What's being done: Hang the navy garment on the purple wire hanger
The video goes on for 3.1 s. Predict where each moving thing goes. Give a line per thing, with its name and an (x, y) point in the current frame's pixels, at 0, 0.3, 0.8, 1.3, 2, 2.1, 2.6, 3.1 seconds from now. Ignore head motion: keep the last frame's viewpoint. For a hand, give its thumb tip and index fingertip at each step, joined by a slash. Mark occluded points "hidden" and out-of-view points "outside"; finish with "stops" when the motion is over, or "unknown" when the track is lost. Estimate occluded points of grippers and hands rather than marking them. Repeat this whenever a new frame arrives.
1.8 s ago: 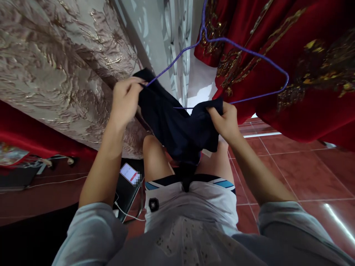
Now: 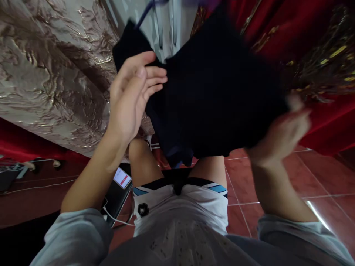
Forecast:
navy garment: (208, 96) (158, 166) (166, 122) (177, 121) (172, 113) (173, 112) (174, 110) (177, 111)
purple wire hanger: (153, 6) (144, 120) (146, 71) (169, 65) (163, 65) stops
left hand: (142, 69)/(155, 61) (156, 135)/(162, 137) (106, 77)/(106, 65) (166, 130)/(172, 121) (156, 107)/(155, 107) (158, 109)/(156, 110) (160, 124)/(151, 126) (175, 139)/(174, 142)

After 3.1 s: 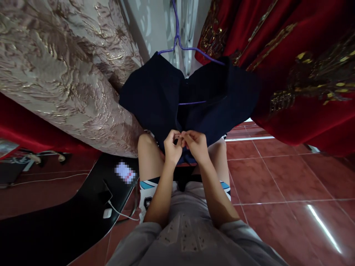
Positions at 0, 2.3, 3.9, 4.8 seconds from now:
navy garment: (186, 107) (216, 104) (182, 128) (199, 109)
left hand: (182, 136)/(181, 138) (166, 134)/(164, 134) (130, 109)/(125, 118) (147, 72)/(143, 68)
right hand: (182, 129)/(181, 137) (202, 133)/(201, 141) (205, 106)/(214, 112) (257, 69)/(256, 80)

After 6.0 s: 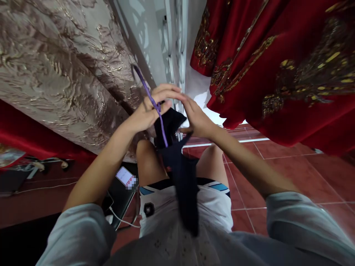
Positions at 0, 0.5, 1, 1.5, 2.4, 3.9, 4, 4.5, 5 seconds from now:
navy garment: (179, 163) (179, 110) (178, 119) (184, 115) (183, 107) (178, 109) (177, 107) (189, 102) (199, 104)
purple wire hanger: (160, 118) (210, 60) (183, 68) (183, 71) stops
left hand: (176, 105)/(182, 100) (118, 94)/(145, 97) (143, 120)/(135, 112) (152, 138)/(148, 131) (179, 145)/(180, 149) (182, 136)/(179, 129) (178, 126)/(172, 114) (165, 84)/(166, 84) (142, 130)/(142, 129)
right hand: (175, 129)/(176, 98) (222, 97)/(248, 67) (214, 111)/(227, 69) (182, 131)/(188, 136) (180, 141)/(183, 147) (186, 92)/(184, 101) (187, 93)/(185, 103) (184, 117)/(186, 122) (186, 135)/(185, 139)

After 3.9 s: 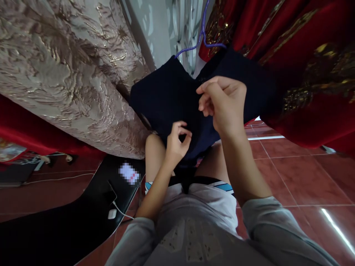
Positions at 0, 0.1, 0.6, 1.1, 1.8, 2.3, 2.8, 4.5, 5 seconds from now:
navy garment: (189, 103) (189, 100) (202, 95) (211, 98) (191, 159) (186, 137) (188, 125) (203, 115) (209, 102)
purple wire hanger: (201, 53) (201, 53) (201, 53) (201, 53) (201, 53) (201, 53) (218, 46) (198, 49) (203, 44)
left hand: (190, 133)/(188, 125) (187, 123)/(182, 108) (180, 71)/(179, 72) (146, 126)/(147, 125) (192, 144)/(195, 141) (168, 146)/(165, 150) (146, 96)/(150, 98) (162, 67)/(164, 65) (152, 77)/(152, 80)
right hand: (201, 82)/(199, 94) (202, 84)/(200, 96) (193, 112)/(195, 118) (197, 132)/(195, 137) (189, 150)/(192, 153) (198, 103)/(194, 101) (209, 104)/(214, 108) unknown

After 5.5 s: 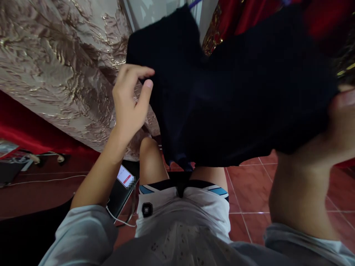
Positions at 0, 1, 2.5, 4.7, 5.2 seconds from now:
navy garment: (222, 96) (185, 123) (190, 108) (192, 137) (182, 155)
purple wire hanger: (195, 4) (163, 72) (185, 69) stops
left hand: (158, 82)/(157, 75) (134, 103)/(128, 86) (185, 148)/(184, 151) (160, 133)/(162, 136) (176, 147)/(179, 145)
right hand: (342, 96)/(311, 114) (239, 73)/(239, 91) (185, 144)/(184, 153) (194, 144)/(195, 149) (184, 135)/(180, 135)

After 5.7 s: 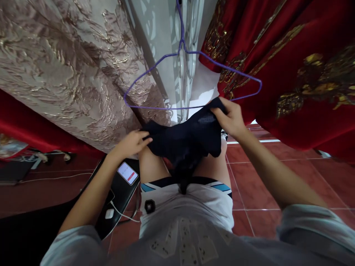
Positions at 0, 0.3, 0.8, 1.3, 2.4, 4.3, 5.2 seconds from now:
navy garment: (186, 139) (181, 132) (184, 135) (185, 132) (175, 128) (207, 90) (186, 119)
purple wire hanger: (183, 65) (183, 65) (183, 65) (183, 65) (187, 67) (163, 54) (227, 71)
left hand: (154, 141)/(147, 145) (135, 111)/(135, 114) (135, 122)/(128, 130) (137, 110)/(133, 119) (150, 77)/(155, 78) unknown
right hand: (211, 109)/(209, 113) (212, 106)/(221, 115) (215, 103)/(232, 112) (216, 104)/(229, 114) (211, 108)/(212, 116) outside/(264, 34) (226, 115)/(254, 83)

